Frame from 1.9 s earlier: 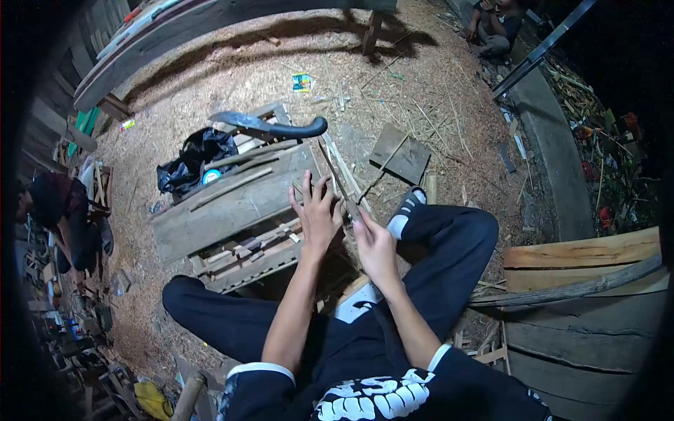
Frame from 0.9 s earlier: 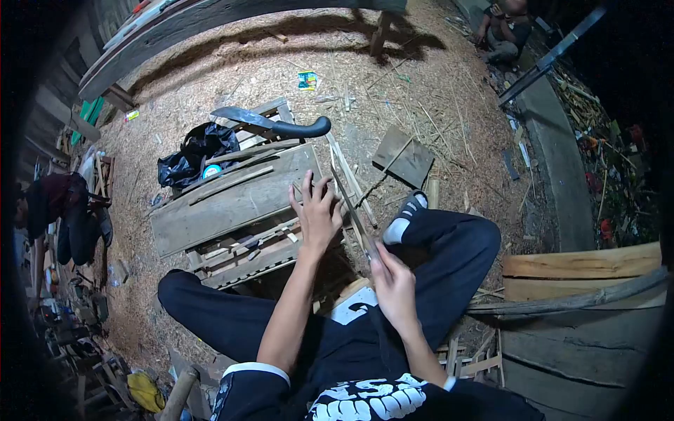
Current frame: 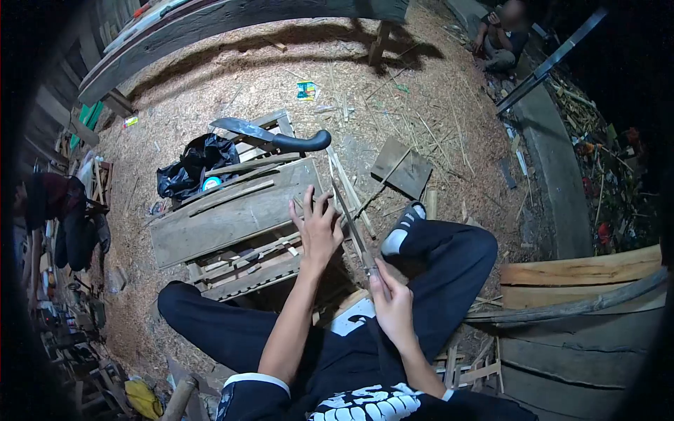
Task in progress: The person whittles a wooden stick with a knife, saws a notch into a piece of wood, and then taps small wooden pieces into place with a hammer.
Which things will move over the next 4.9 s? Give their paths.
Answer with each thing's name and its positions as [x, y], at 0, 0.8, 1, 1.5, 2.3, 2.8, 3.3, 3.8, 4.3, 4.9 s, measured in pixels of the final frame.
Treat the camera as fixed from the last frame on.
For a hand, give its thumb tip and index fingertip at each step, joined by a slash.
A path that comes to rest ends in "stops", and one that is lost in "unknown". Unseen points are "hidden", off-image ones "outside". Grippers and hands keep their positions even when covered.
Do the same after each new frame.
hand saw with brown handle: [356, 234] [351, 221] [344, 203] [352, 223] [356, 230] [354, 206] [374, 201] [352, 221] [245, 210] [233, 215]
long thin bamboo stick: [251, 256] [249, 255] [250, 256] [250, 255] [251, 254] [251, 254] [258, 251] [224, 265] [163, 290] [171, 282]
left hand: [338, 213]/[336, 206] [339, 216]/[335, 209] [339, 218]/[335, 211] [337, 216]/[335, 209] [339, 215]/[336, 210] [341, 214]/[335, 210] [326, 232]/[332, 216] [298, 251]/[302, 228] [212, 263]/[208, 252] [217, 257]/[211, 253]
right hand: [374, 271]/[377, 252] [366, 253]/[369, 238] [358, 241]/[361, 225] [366, 256]/[370, 240] [370, 263]/[371, 249] [367, 239]/[371, 227] [386, 239]/[392, 225] [356, 244]/[361, 224] [259, 248]/[250, 228] [244, 253]/[235, 233]

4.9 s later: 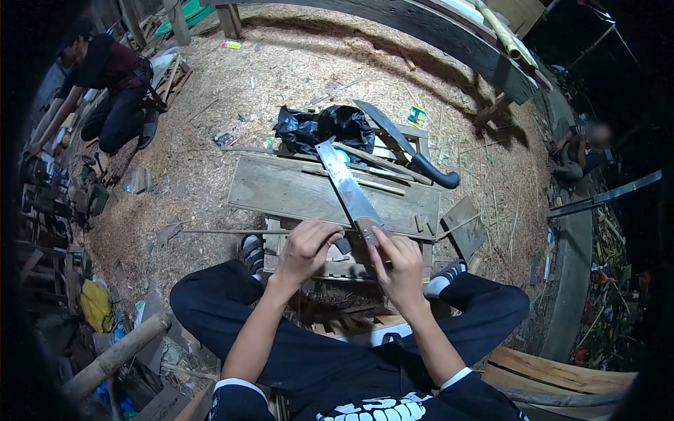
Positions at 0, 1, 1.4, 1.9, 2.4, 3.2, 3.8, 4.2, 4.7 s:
long thin bamboo stick: [261, 232] [320, 230] [333, 222] [330, 213] [344, 216] [577, 199] [517, 181] [495, 181] [476, 188]
left hand: [337, 234]/[335, 227] [360, 252]/[370, 241] [369, 251]/[380, 239] [371, 248]/[384, 235] [388, 255]/[399, 244] [453, 255]/[469, 252] [442, 208]/[450, 188] [440, 211]/[449, 189] [435, 209]/[447, 189]
right hand: [374, 245]/[378, 223] [380, 253]/[383, 244] [388, 250]/[392, 245] [388, 245]/[390, 240] [402, 250]/[402, 243] [462, 264]/[459, 255] [452, 235]/[451, 231] [442, 239]/[442, 236] [436, 241]/[437, 238]

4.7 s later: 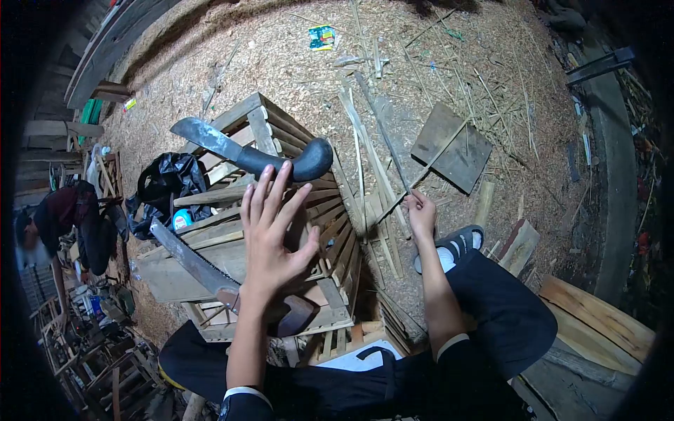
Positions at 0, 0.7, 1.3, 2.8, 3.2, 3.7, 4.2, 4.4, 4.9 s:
long thin bamboo stick: [383, 135] [350, 129] [350, 129] [350, 129] [350, 129] hidden hidden hidden hidden
small cut bamboo piece: hidden hidden hidden hidden [359, 184] [330, 243] [243, 347] [244, 338] [256, 299]
left hand: [310, 226]/[311, 183] [309, 226]/[305, 184] [308, 225]/[305, 185] [309, 226]/[307, 189] [308, 225]/[304, 189] [288, 235]/[285, 208] [244, 352]/[229, 347] [249, 351]/[239, 344] [256, 301]/[250, 296]
right hand: [409, 194]/[412, 186] [351, 193]/[360, 187] [345, 184]/[342, 178] [352, 187]/[356, 183] [358, 190]/[360, 172] [320, 264]/[330, 227] [240, 348]/[242, 330] [248, 340]/[250, 324] [286, 292]/[286, 280]

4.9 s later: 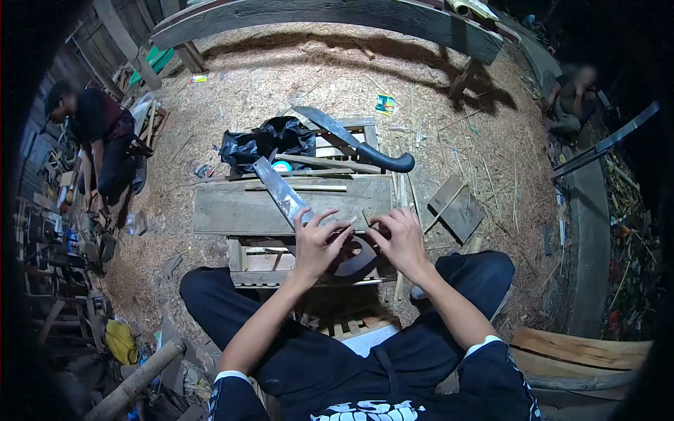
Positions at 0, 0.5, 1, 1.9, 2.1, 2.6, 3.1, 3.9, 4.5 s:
small cut bamboo piece: [351, 226] [358, 221] stops
left hand: [349, 228]/[346, 223] [358, 227]/[353, 218] [358, 224]/[355, 211] stops
right hand: [372, 229]/[376, 219] [377, 218]/[379, 210] [375, 213]/[376, 205] [380, 215]/[380, 202] [380, 219]/[379, 203] [382, 221]/[384, 210] [378, 220]/[377, 203] [373, 222]/[371, 206] [374, 222]/[372, 207]

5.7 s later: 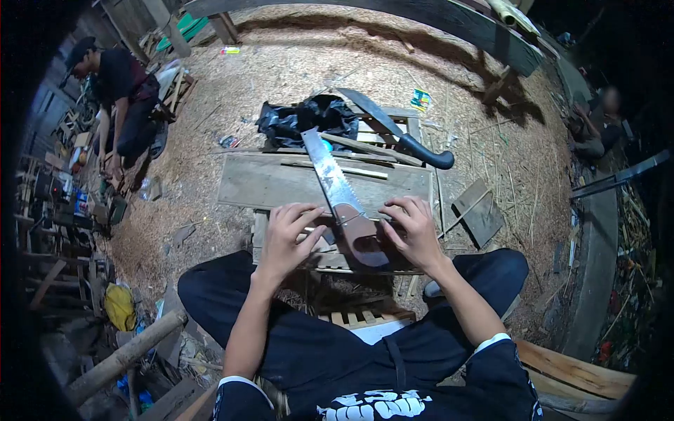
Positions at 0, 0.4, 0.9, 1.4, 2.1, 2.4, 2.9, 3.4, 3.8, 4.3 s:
left hand: [322, 228]/[321, 208] [301, 237]/[302, 223] [294, 219]/[291, 205] [299, 223]/[299, 209] [322, 217]/[325, 194] [301, 145]/[299, 124] [297, 128]/[296, 121] [295, 137]/[296, 125] [301, 160]/[297, 144] [305, 169]/[298, 143]
right hand: [386, 222]/[385, 208] [366, 229]/[362, 216] [362, 234]/[357, 222] [366, 235]/[363, 224] [364, 221]/[361, 206] [329, 167]/[324, 149] [324, 124]/[332, 124] [323, 136]/[319, 114] [317, 171]/[328, 139] [320, 178]/[332, 143]

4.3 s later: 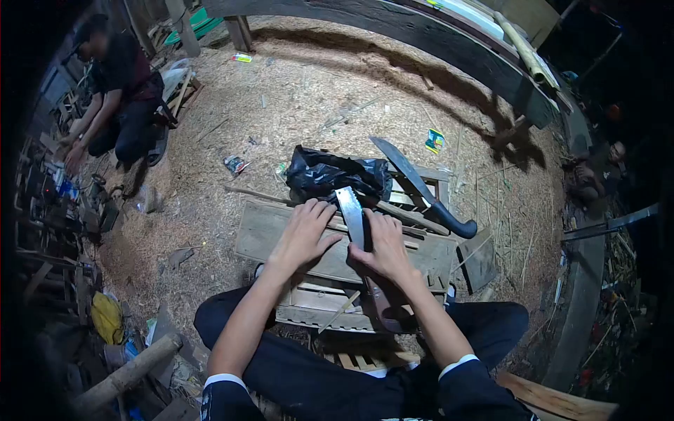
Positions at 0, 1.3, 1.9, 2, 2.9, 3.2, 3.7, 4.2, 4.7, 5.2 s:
left hand: [340, 233]/[334, 204] [326, 212]/[325, 205] [324, 213]/[323, 209] [324, 214]/[322, 209] [330, 190]/[330, 181] [369, 224]/[374, 214] [410, 287]/[412, 281] [387, 283]/[384, 279] [398, 256]/[397, 251] [402, 252]/[401, 247]
right hand: [353, 243]/[369, 207] [332, 184]/[329, 171] [327, 194]/[328, 190] [327, 195]/[329, 191] [338, 190]/[340, 176] [379, 225]/[385, 210] [420, 289]/[426, 264] [405, 296]/[410, 277] [414, 231]/[418, 213] [429, 230]/[431, 214]

